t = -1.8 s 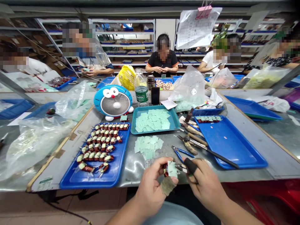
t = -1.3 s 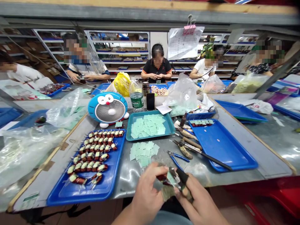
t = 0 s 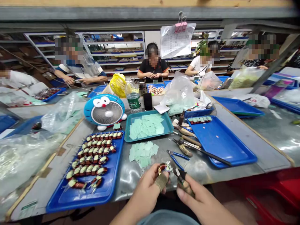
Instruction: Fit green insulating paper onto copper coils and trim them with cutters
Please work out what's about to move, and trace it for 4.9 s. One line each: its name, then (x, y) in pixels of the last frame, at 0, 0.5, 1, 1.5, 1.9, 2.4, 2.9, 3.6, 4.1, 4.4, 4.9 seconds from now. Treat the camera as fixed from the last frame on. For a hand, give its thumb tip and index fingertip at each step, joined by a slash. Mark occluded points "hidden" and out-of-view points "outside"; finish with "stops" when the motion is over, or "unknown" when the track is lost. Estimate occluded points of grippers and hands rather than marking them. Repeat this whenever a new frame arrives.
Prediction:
copper coil with green insulating sheet: (164, 169) (165, 173) (165, 174) (165, 177) (158, 171) (154, 171) (153, 169) (151, 170) (150, 165) (157, 177) (158, 180)
pliers with tape-wrapped handles: (183, 181) (182, 181) (180, 184) (181, 188) (174, 181) (169, 182) (172, 183) (171, 182) (174, 183) (179, 183) (180, 181)
left hand: (167, 173)/(170, 175) (172, 182)/(173, 175) (168, 175)/(170, 181) (168, 177)/(170, 183) (161, 171)/(162, 179) (157, 169)/(159, 177) (156, 169)/(158, 177) (153, 168)/(156, 176) (143, 164)/(153, 159) (157, 187)/(156, 170) (163, 191)/(161, 171)
right hand: (177, 190)/(174, 182) (175, 191)/(175, 180) (175, 194)/(173, 186) (177, 206)/(179, 202) (169, 191)/(171, 190) (168, 194)/(166, 190) (166, 198)/(168, 193) (172, 191)/(172, 190) (170, 190)/(178, 194) (180, 188)/(176, 179) (185, 182)/(175, 172)

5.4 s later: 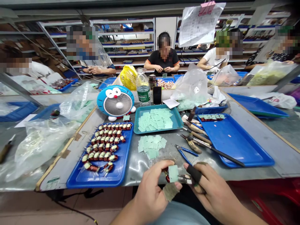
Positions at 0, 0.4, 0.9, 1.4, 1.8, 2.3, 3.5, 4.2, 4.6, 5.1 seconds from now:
copper coil with green insulating sheet: (172, 174) (174, 178) (176, 176) (174, 171) (168, 166) (168, 167) (172, 170) (173, 168) stops
pliers with tape-wrapped handles: (193, 182) (193, 186) (193, 176) (193, 182) (196, 179) (191, 179) (188, 174) (190, 170) (186, 160) (184, 161)
left hand: (177, 186)/(173, 164) (180, 190)/(177, 169) (181, 190)/(177, 166) (178, 178)/(174, 163) (174, 176)/(165, 159) (176, 176)/(168, 162) (168, 169)/(168, 158) (175, 175)/(173, 161) (174, 172)/(173, 160) (174, 175)/(175, 161)
right hand: (195, 182)/(185, 165) (194, 187)/(184, 170) (195, 176)/(186, 161) (189, 188)/(186, 174) (190, 187)/(192, 185) (193, 182)/(187, 165) (177, 179)/(178, 162) (179, 178)/(182, 159) (177, 168)/(178, 154) (174, 167)/(176, 155)

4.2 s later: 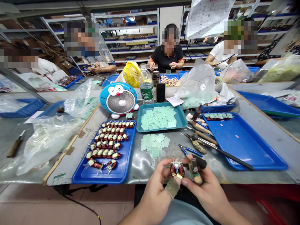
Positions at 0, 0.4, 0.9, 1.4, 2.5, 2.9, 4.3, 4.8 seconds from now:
copper coil with green insulating sheet: (177, 169) (177, 168) (179, 169) (177, 165) (177, 169) (176, 163) (180, 170) (184, 173)
pliers with tape-wrapped handles: (195, 171) (192, 162) (189, 164) (189, 162) (191, 162) (194, 161) (197, 178) (203, 185)
left hand: (179, 177)/(177, 162) (178, 174)/(177, 162) (178, 176)/(179, 162) (179, 172)/(176, 159) (182, 176)/(178, 162) (175, 166)/(174, 153) (183, 182)/(178, 161) (188, 187)/(183, 165)
right hand: (183, 179)/(186, 159) (182, 170)/(182, 155) (178, 169)/(180, 156) (179, 167)/(182, 152) (181, 166)/(181, 155) (180, 170)/(183, 152) (183, 183)/(184, 162) (189, 182)/(190, 167)

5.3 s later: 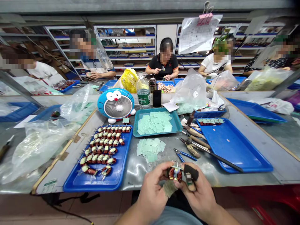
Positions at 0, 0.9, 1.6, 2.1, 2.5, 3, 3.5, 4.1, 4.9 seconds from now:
copper coil with green insulating sheet: (175, 174) (156, 167) (172, 172) (170, 164) (170, 165) (168, 164) (171, 165) stops
pliers with tape-wrapped handles: (190, 181) (197, 174) (188, 172) (209, 172) (209, 169) stops
left hand: (178, 184)/(175, 165) (152, 167)/(159, 149) (176, 178)/(176, 169) (174, 168)/(171, 163) (174, 173)/(170, 157) (173, 167)/(173, 163) (173, 171)/(171, 158) (175, 169)/(172, 162) (174, 174)/(171, 157)
right hand: (180, 180)/(181, 167) (185, 180)/(188, 164) (183, 176)/(181, 166) (204, 176)/(211, 176) (196, 176)/(194, 165) (172, 164)/(173, 166) (177, 170)/(175, 152) (177, 168)/(174, 158) (180, 169)/(177, 154)

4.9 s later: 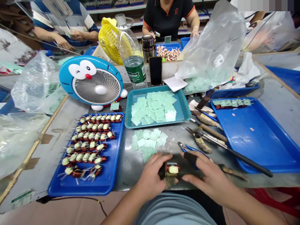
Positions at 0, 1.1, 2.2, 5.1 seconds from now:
copper coil with green insulating sheet: (172, 169) (172, 170) (171, 176) (145, 190)
small hammer with long black handle: (230, 150) (230, 150) (225, 194) (220, 158)
left hand: (177, 181)/(173, 158) (176, 189)/(170, 157) (183, 188)/(179, 176) (133, 197)/(142, 171)
right hand: (185, 177)/(182, 156) (225, 190)/(223, 180) outside/(226, 201) unknown

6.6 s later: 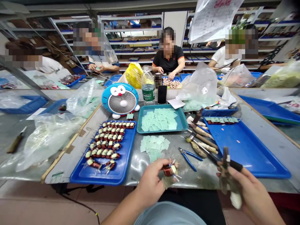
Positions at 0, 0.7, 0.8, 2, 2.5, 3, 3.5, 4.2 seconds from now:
copper coil with green insulating sheet: (170, 170) (170, 182) (170, 182) (170, 195) (173, 185) (171, 185) (176, 183) (176, 196)
pliers with tape-wrapped handles: (209, 173) (197, 187) (197, 188) (196, 201) (198, 192) (201, 183) stops
left hand: (176, 179)/(174, 165) (172, 185)/(174, 172) (171, 185)/(174, 173) (172, 202)/(172, 187) (180, 198)/(179, 192) (168, 188)/(178, 186) (181, 194)/(181, 182) (176, 201)/(184, 195)

